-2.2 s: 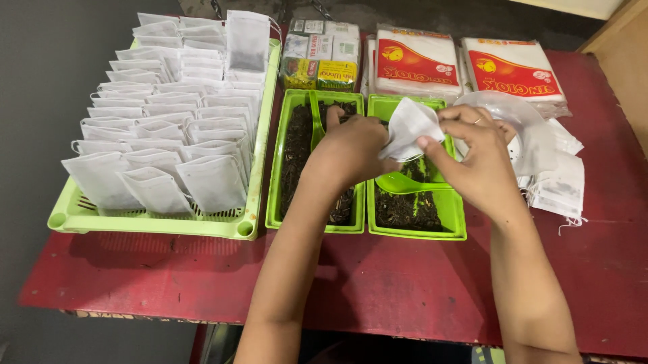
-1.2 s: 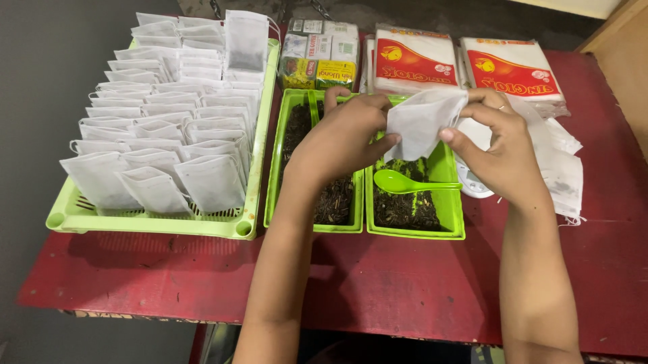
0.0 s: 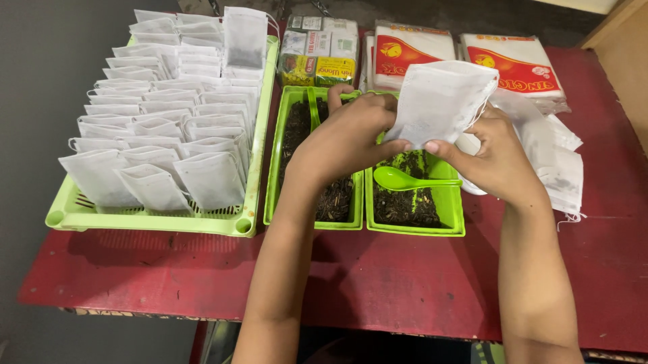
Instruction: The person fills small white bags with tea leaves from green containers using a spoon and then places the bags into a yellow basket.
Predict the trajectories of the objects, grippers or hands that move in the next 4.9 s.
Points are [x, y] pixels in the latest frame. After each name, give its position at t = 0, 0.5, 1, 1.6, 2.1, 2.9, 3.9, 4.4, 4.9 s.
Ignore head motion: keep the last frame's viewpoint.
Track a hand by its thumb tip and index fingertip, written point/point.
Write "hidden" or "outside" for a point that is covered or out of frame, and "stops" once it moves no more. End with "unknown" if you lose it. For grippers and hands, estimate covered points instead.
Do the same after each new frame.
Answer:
white drawstring tea bag: [440, 103] [445, 111] [447, 122] [447, 123] [448, 115] [432, 138] [417, 156] [406, 156] [406, 150]
left hand: [408, 151]/[386, 144] [418, 159]/[390, 150] [405, 161]/[392, 150] [420, 148]/[384, 153] [417, 160]/[404, 151] [403, 156]/[389, 154] [417, 143]/[414, 137] [403, 138]/[408, 133] [410, 151]/[405, 125]
right hand: [427, 141]/[431, 138] [434, 139]/[438, 132] [431, 138]/[441, 113] [426, 134]/[434, 110] [430, 135]/[434, 117] [437, 134]/[440, 145] [422, 136]/[433, 135] [424, 141]/[419, 130] [422, 137]/[426, 134]

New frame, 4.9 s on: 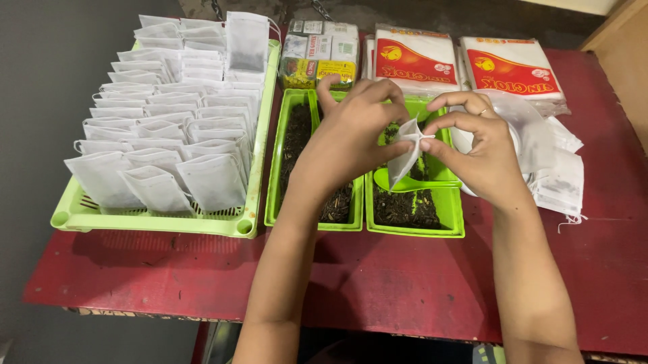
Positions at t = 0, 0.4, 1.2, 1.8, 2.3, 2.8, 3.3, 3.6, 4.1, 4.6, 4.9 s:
white drawstring tea bag: [405, 152] [404, 155] [401, 165] [418, 147] [426, 141] [400, 122] [401, 124] [403, 126] [402, 128] stops
green plastic spoon: [407, 183] [407, 183] [407, 183] [407, 183] [407, 183] [406, 182] [410, 172] [415, 159] [408, 174] [415, 190] [409, 186]
left hand: [409, 152]/[404, 127] [399, 140]/[394, 135] [404, 150]/[401, 144] [430, 176]/[420, 137] [405, 178]/[400, 145] [356, 151]/[350, 145] [360, 155]/[351, 147] [359, 154]/[353, 147] [362, 156]/[361, 149] stops
right hand: [421, 139]/[425, 136] [421, 139]/[430, 134] [411, 145]/[417, 144] [441, 130]/[444, 123] [463, 124]/[471, 115] [435, 189]/[434, 182] [430, 166]/[435, 155] [436, 150]/[441, 143] [426, 156]/[437, 151] [419, 168]/[435, 168] [417, 161]/[423, 159]

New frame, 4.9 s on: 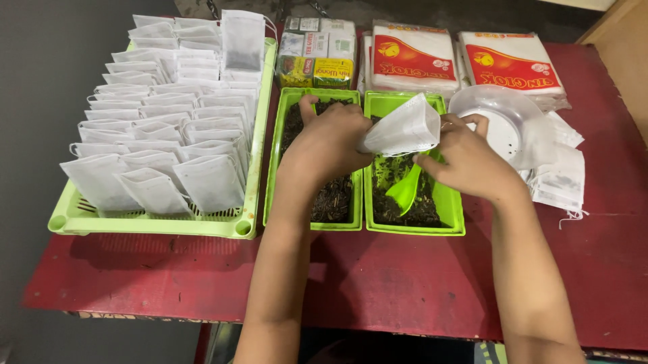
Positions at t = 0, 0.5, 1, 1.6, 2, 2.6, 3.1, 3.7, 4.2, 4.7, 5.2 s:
white drawstring tea bag: [404, 129] [393, 135] [377, 145] [396, 138] [391, 131] [379, 123] [387, 122] [419, 119] [430, 114] [443, 87] [442, 86]
green plastic spoon: [409, 184] [423, 173] [464, 137] [464, 109] [468, 94] [403, 163] [405, 182] stops
left hand: [365, 152]/[360, 146] [345, 157]/[349, 151] [326, 153]/[337, 155] [382, 176]/[359, 163] [377, 163]/[366, 160] [364, 156]/[349, 145] [370, 154]/[353, 148] [403, 171]/[382, 134] [412, 162]/[392, 150] [410, 145]/[405, 132] [421, 148]/[412, 133]
right hand: [416, 159]/[422, 157] [444, 146]/[438, 140] [519, 106]/[515, 114] [517, 104]/[512, 104] [536, 109]/[534, 94] [426, 149]/[433, 146] [426, 163]/[432, 162] [442, 128]/[446, 126] [459, 119]/[462, 111] [446, 130]/[451, 122] [446, 128]/[447, 121]

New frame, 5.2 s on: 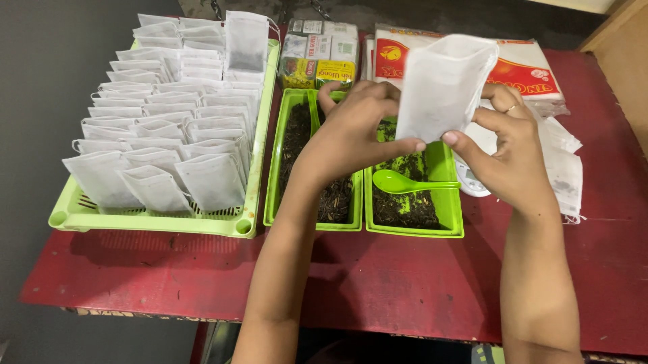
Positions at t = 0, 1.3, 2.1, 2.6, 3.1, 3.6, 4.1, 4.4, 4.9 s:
white drawstring tea bag: [442, 89] [445, 115] [443, 109] [444, 109] [440, 137] [434, 157] [414, 161] [421, 145] [416, 148]
left hand: [422, 149]/[412, 135] [432, 165]/[432, 116] [438, 148]/[431, 135] [434, 132]/[394, 147] [417, 175]/[403, 160] [428, 136]/[423, 137] [422, 137]/[419, 135] [428, 137]/[414, 115] [408, 132]/[399, 126]
right hand: [446, 130]/[447, 123] [445, 128]/[447, 131] [453, 127]/[454, 121] [452, 128]/[446, 114] [449, 131]/[455, 141] [420, 149]/[429, 139] [431, 142]/[428, 133] [439, 134]/[443, 129] [442, 132]/[447, 127]

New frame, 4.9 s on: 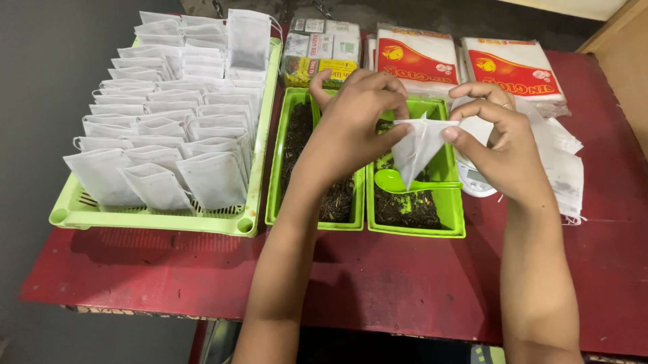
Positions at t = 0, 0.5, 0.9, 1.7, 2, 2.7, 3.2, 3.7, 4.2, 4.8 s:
white drawstring tea bag: [418, 148] [408, 155] [419, 146] [397, 127] [396, 128] [401, 132] [402, 135] [396, 137] [381, 142] [397, 152]
green plastic spoon: [407, 184] [407, 184] [407, 184] [407, 184] [405, 184] [402, 160] [404, 179] [422, 169] [483, 127] [474, 126]
left hand: [410, 131]/[401, 125] [415, 146]/[418, 130] [422, 180]/[406, 147] [372, 165]/[361, 150] [369, 160]/[359, 142] [373, 164]/[360, 146] [373, 164]/[361, 150] [370, 170]/[354, 160] [356, 171]/[343, 163] [390, 183]/[362, 175]
right hand: [444, 131]/[449, 126] [430, 138]/[431, 133] [447, 133]/[450, 127] [433, 144]/[431, 137] [427, 190]/[437, 189] [423, 148]/[434, 146] [406, 171]/[418, 162] [434, 154]/[440, 155] [525, 104]/[527, 111] [508, 107]/[515, 117]

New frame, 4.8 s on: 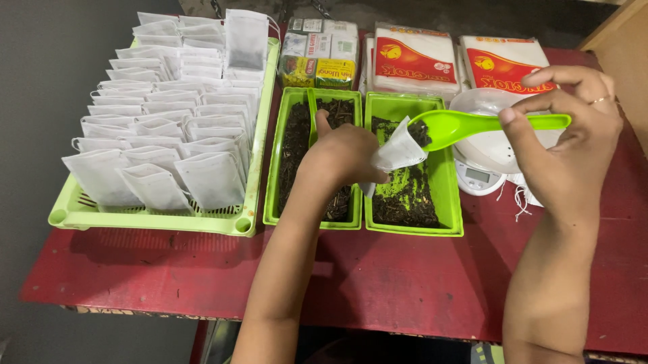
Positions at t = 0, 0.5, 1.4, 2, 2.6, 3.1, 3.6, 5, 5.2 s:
white drawstring tea bag: [396, 151] [395, 147] [384, 137] [413, 123] [421, 135] [431, 114] [434, 116] [420, 108] [426, 108]
green plastic spoon: [472, 123] [477, 105] [406, 184] stops
left hand: [389, 182]/[361, 173] [386, 176]/[365, 167] [373, 161]/[360, 149] [405, 163]/[385, 135] [406, 131]/[407, 129] [426, 154]/[422, 111] [416, 160]/[406, 122] [413, 152]/[404, 103] [416, 159]/[407, 108]
right hand: [506, 105]/[513, 115] [522, 108]/[527, 106] [426, 176]/[436, 176] [427, 131]/[437, 128] [454, 114]/[453, 112] [432, 134]/[436, 129] [431, 132]/[432, 124] [422, 157]/[424, 133] [423, 146]/[426, 135]

